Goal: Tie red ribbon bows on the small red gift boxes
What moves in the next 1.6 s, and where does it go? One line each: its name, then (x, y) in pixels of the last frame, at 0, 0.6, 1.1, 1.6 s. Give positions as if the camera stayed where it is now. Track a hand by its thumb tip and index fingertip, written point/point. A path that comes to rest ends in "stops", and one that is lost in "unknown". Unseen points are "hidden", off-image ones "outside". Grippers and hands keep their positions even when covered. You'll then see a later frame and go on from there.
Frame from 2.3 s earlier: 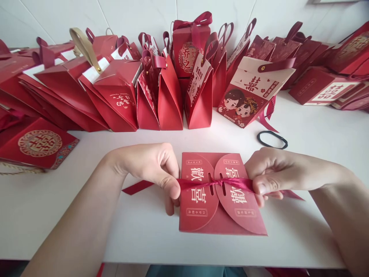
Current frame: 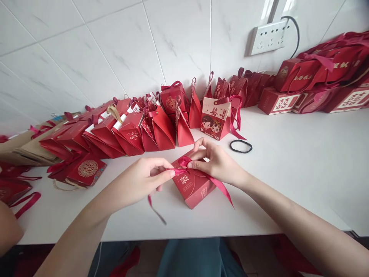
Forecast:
left hand: (176, 170)/(171, 180) (173, 171)/(176, 173) (184, 165)/(178, 172) (189, 152)/(183, 157)
right hand: (187, 164)/(191, 154) (185, 165)/(183, 163) (185, 165)/(181, 166) (186, 167)/(180, 169)

